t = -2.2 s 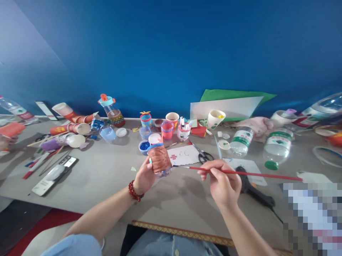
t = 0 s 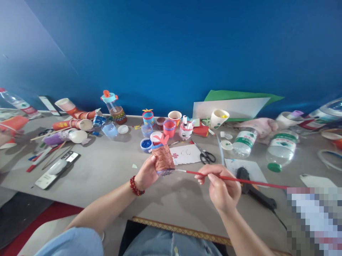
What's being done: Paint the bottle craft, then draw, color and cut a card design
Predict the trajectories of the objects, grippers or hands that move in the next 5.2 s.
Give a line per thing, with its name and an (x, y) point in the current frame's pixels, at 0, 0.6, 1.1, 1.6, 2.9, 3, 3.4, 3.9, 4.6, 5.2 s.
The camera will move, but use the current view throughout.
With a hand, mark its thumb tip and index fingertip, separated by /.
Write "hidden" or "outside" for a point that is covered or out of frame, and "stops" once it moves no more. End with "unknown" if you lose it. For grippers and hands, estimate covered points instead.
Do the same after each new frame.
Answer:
brown painted bottle craft: (164, 159) (162, 158) (162, 158) (161, 158) (160, 157) (160, 157) (161, 158) (165, 166) (169, 187) (168, 182)
long red paintbrush: (237, 180) (239, 178) (238, 176) (239, 178) (237, 178) (242, 177) (240, 175) (240, 169) (166, 131) (166, 131)
right hand: (208, 173)/(203, 174) (209, 172)/(205, 173) (210, 171)/(205, 172) (210, 172)/(206, 172) (209, 170)/(204, 171) (209, 170)/(203, 171) (218, 166)/(213, 166) (216, 157)/(212, 157) (156, 135)/(156, 140) (156, 135)/(156, 140)

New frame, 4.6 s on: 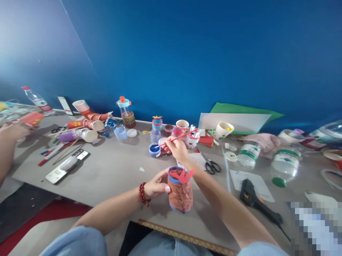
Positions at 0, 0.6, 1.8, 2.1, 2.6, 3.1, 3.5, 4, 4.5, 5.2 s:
brown painted bottle craft: (180, 190) (179, 185) (176, 166) (176, 166) (176, 166) (175, 165) stops
long red paintbrush: (176, 138) (176, 138) (247, 179) (249, 180) (255, 182) (254, 183) (254, 186) (248, 187) (251, 188) (251, 183)
left hand: (170, 190)/(181, 174) (169, 181)/(180, 172) (169, 160)/(178, 158) (170, 160)/(178, 157) (169, 160)/(178, 157) (169, 160)/(177, 157) stops
right hand: (166, 141)/(166, 145) (167, 140)/(166, 145) (217, 175)/(213, 177) (219, 175)/(213, 177) (221, 176)/(216, 178) (222, 176)/(217, 178) (223, 178)/(218, 179) (220, 180)/(216, 181) (222, 180)/(217, 181) (221, 177)/(217, 178)

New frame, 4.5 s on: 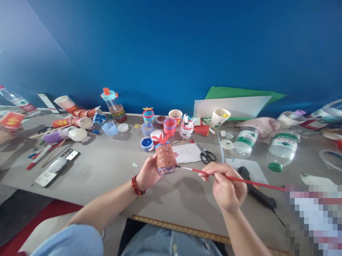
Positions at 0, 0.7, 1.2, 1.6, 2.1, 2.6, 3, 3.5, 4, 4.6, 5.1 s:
brown painted bottle craft: (165, 158) (165, 158) (164, 158) (167, 160) (169, 157) (168, 161) (170, 167) (172, 189) (172, 186) (167, 158) (170, 159)
long red paintbrush: (245, 181) (245, 175) (247, 174) (233, 195) (200, 197) (194, 199) (250, 186) (165, 129) (161, 129) (245, 177) (247, 172)
left hand: (158, 154)/(168, 151) (158, 154)/(167, 152) (157, 154)/(166, 150) (159, 155)/(168, 151) (162, 154)/(171, 147) (165, 163)/(169, 150) (164, 175)/(172, 157) (160, 197)/(176, 174) (161, 192)/(175, 169) (160, 162)/(167, 149) (164, 160)/(171, 150)
right hand: (214, 173)/(209, 174) (214, 170)/(209, 171) (218, 167)/(213, 169) (210, 167)/(202, 157) (189, 173)/(181, 158) (186, 179)/(177, 167) (221, 159)/(212, 148) (156, 134)/(154, 139) (154, 133)/(152, 139) (225, 171)/(219, 173) (212, 171)/(208, 172)

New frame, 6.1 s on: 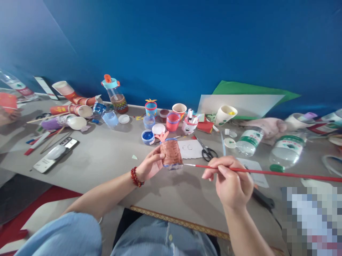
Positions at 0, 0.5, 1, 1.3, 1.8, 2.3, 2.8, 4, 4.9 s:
long red paintbrush: (259, 171) (262, 173) (261, 177) (264, 174) (265, 175) (263, 175) (260, 176) (255, 183) (255, 180)
right hand: (217, 167)/(212, 168) (220, 167)/(215, 168) (220, 169)/(216, 169) (219, 168)/(215, 169) (222, 167)/(217, 169) (222, 168)/(217, 169) (218, 169)/(214, 169) (219, 174)/(214, 172) (219, 173)/(214, 171)

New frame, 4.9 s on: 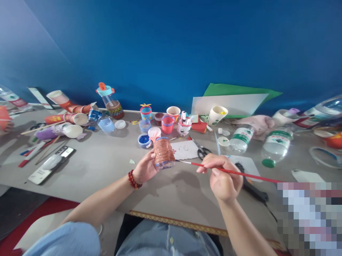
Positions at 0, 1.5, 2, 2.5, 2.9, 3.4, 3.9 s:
brown painted bottle craft: (164, 154) (168, 158) (167, 156) (171, 156) (171, 158) (169, 165) (168, 166)
long red paintbrush: (243, 174) (206, 182) (205, 179) (195, 179) (206, 179) (237, 171) (210, 140)
left hand: (157, 154)/(165, 148) (161, 159)/(168, 148) (161, 156)/(168, 147) (163, 157)/(168, 148) (163, 157)/(169, 148) (163, 165)/(169, 157) (161, 167)/(167, 158)
right hand: (211, 170)/(206, 168) (194, 169)/(191, 154) (194, 174)/(188, 156) (185, 176)/(179, 158) (197, 176)/(188, 159) (213, 150)/(206, 145) (199, 133)/(191, 132)

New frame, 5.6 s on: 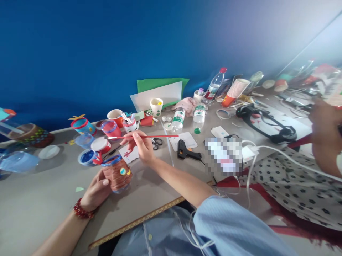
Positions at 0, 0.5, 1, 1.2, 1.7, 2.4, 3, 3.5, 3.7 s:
long red paintbrush: (142, 137) (142, 137) (138, 139) (132, 138) (119, 133) (113, 127) (102, 134) (99, 135) (100, 135)
right hand: (135, 133)/(126, 138) (135, 133)/(126, 138) (129, 137)/(123, 139) (121, 137)/(118, 137) (106, 138)/(106, 142) (100, 132)/(101, 137) (90, 142)/(95, 146) (86, 145)/(93, 149) (89, 144)/(94, 148)

